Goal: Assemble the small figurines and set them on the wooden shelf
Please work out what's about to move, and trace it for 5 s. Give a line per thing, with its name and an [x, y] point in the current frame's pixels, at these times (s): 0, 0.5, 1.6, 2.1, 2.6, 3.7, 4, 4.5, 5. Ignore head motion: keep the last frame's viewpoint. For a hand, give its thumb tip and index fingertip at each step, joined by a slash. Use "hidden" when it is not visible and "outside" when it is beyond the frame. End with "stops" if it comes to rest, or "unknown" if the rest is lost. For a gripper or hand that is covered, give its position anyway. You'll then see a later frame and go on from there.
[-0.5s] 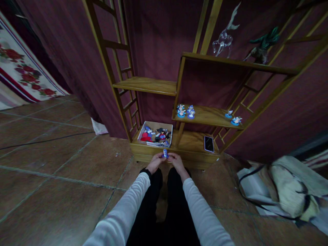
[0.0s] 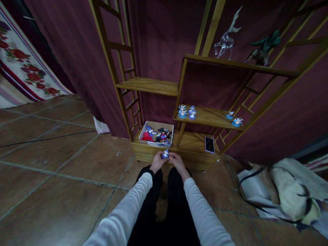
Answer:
purple and white duck figurine on round base: [166, 154] [171, 156] [170, 151] [172, 152] [173, 150] [174, 150] [174, 150] [173, 152] [177, 153]
left hand: [168, 159]/[165, 155] [166, 162]/[170, 156] [171, 156]/[172, 151] [175, 157]/[175, 153] [174, 156]/[173, 152] [175, 156]/[174, 151] [175, 157]/[174, 152] [176, 158]/[172, 153] [178, 161]/[176, 155]
right hand: [169, 157]/[167, 155] [170, 159]/[170, 153] [174, 155]/[174, 151] [173, 153]/[172, 150] [174, 153]/[172, 151] [177, 153]/[176, 151] stops

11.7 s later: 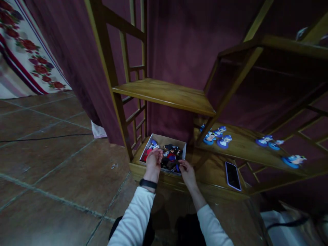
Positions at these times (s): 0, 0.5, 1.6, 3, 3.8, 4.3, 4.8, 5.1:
round purple figurine base: hidden hidden hidden [157, 146] [168, 151] stops
left hand: [159, 154]/[157, 150] [145, 146]/[143, 143] [144, 145]/[142, 141] [157, 147]/[157, 145] [167, 149]/[165, 149] [167, 151]/[166, 150] stops
right hand: [182, 167]/[179, 162] [173, 160]/[168, 156] [157, 155]/[155, 150] [175, 151]/[174, 148] stops

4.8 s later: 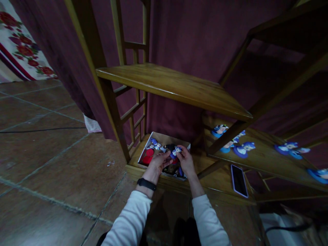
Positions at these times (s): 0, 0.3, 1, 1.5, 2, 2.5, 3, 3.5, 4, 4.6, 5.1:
round purple figurine base: [173, 155] [173, 156] [173, 156] [174, 157] [175, 159] [176, 158] [178, 150] [177, 151] [174, 151] [178, 151] [176, 153]
left hand: [171, 152]/[170, 154] [172, 152]/[170, 155] [171, 154]/[170, 154] [172, 154]/[171, 155] [174, 155]/[173, 157] [176, 155]/[175, 156] [180, 154]/[178, 150] [178, 155]/[176, 151] [174, 156]/[172, 152] [178, 155]/[177, 153] [177, 155]/[174, 152]

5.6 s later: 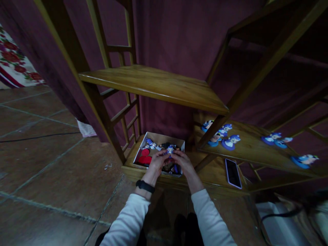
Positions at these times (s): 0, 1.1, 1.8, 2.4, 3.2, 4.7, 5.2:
purple and white duck figurine: [171, 149] [168, 152] [170, 168] [177, 205] [175, 199] [178, 215] [177, 205]
round purple figurine base: [170, 153] [168, 158] [169, 174] [177, 214] [174, 208] [178, 220] [176, 212]
left hand: [171, 154]/[169, 152] [166, 154]/[165, 154] [167, 170]/[165, 169] [172, 207]/[173, 206] [172, 204]/[171, 202] [177, 223]/[174, 207] [178, 217]/[174, 203]
right hand: [171, 154]/[171, 153] [172, 153]/[172, 155] [175, 175]/[173, 171] [184, 217]/[181, 207] [180, 209]/[178, 200] [181, 229]/[179, 204] [181, 222]/[180, 201]

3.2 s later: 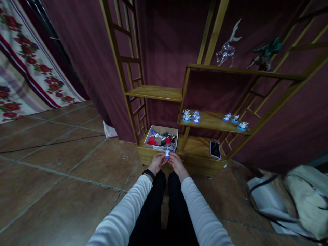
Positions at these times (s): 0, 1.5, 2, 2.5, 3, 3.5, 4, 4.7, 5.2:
left hand: [166, 155]/[165, 155] [168, 160]/[166, 155] [168, 158]/[167, 154] [168, 158]/[167, 155] [169, 161]/[168, 156] [170, 160]/[169, 157] [169, 160]/[168, 157] [168, 158]/[167, 154] [168, 157]/[168, 154]

